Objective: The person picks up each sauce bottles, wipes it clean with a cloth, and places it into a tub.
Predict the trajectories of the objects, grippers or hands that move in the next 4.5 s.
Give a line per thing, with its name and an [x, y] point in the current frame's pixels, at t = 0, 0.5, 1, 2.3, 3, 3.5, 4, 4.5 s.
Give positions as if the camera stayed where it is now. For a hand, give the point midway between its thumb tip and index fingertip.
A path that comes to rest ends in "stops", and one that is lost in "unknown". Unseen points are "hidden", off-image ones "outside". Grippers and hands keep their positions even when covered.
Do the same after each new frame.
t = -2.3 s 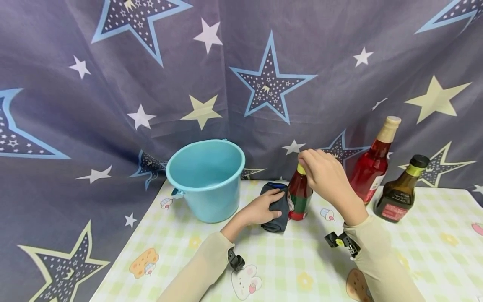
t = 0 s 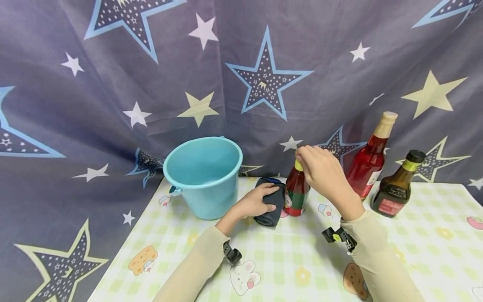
dark gray cloth: [270, 201] [269, 199] [270, 187] [279, 180] [280, 182] stops

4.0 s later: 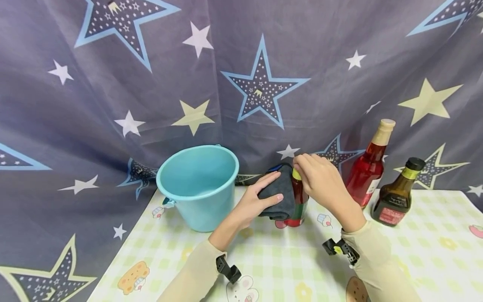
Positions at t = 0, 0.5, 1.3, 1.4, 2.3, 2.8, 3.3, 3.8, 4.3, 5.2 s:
dark gray cloth: [278, 192] [277, 193] [275, 197] [275, 197] [274, 203] [273, 207] [270, 207] [267, 204] [266, 198] [265, 198]

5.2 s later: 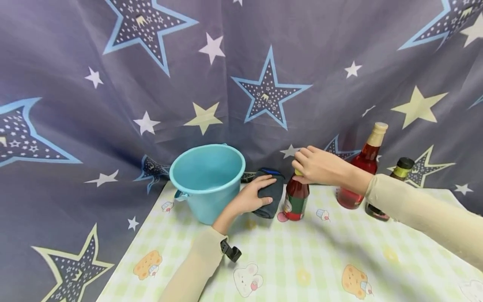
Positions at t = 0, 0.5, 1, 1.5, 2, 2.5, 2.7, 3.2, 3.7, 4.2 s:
red sauce bottle with yellow cap: [297, 197] [297, 195] [291, 164] [262, 132] [238, 123] [214, 144] [212, 150] [210, 166] [208, 171] [216, 174]
dark gray cloth: [269, 193] [269, 199] [269, 201] [274, 205] [277, 202] [274, 203] [274, 203] [274, 205] [276, 206] [277, 209]
left hand: [268, 188] [268, 193] [269, 196] [273, 199] [276, 198] [273, 197] [273, 197] [274, 200] [275, 202] [277, 205]
right hand: [292, 172] [289, 167] [284, 132] [257, 90] [223, 85] [197, 110] [193, 119] [192, 137] [193, 149] [201, 153]

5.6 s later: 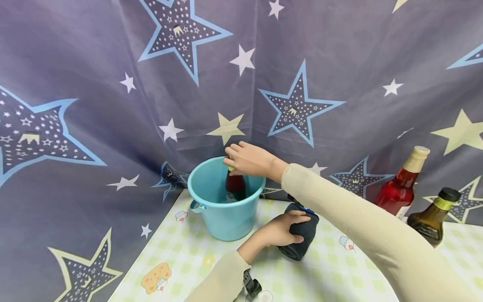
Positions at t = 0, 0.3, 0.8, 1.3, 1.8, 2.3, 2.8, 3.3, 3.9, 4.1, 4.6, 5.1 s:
dark gray cloth: [300, 231] [300, 231] [301, 230] [301, 230] [301, 230] [301, 230] [301, 231] [300, 235] [297, 231] [293, 224] [292, 215] [292, 216]
tall red bottle with gold cap: [396, 195] [396, 195] [396, 195] [396, 195] [399, 184] [397, 186] [398, 189] [393, 193] [362, 203] [351, 202] [336, 197] [332, 196]
right hand: [224, 167] [228, 160] [275, 141] [374, 136] [397, 142] [403, 144] [405, 148] [390, 151] [353, 156] [340, 156] [323, 154] [321, 155]

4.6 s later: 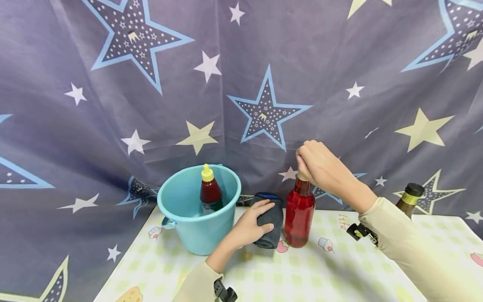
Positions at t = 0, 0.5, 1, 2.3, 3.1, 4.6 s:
dark gray cloth: [269, 221] [269, 221] hidden [268, 217] [269, 211] [266, 203]

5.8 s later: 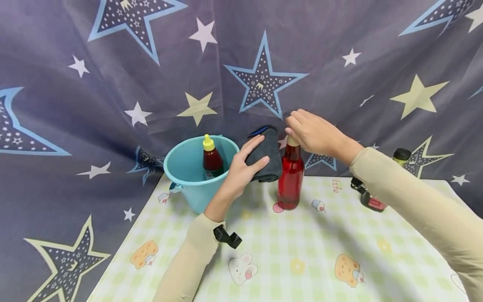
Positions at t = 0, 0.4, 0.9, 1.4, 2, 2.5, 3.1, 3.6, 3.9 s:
dark gray cloth: [265, 154] [275, 149] [273, 148] [279, 150] [282, 150] [283, 148] [285, 149] stops
left hand: [261, 146] [269, 141] [268, 141] [274, 143] [277, 143] [278, 143] [279, 143] stops

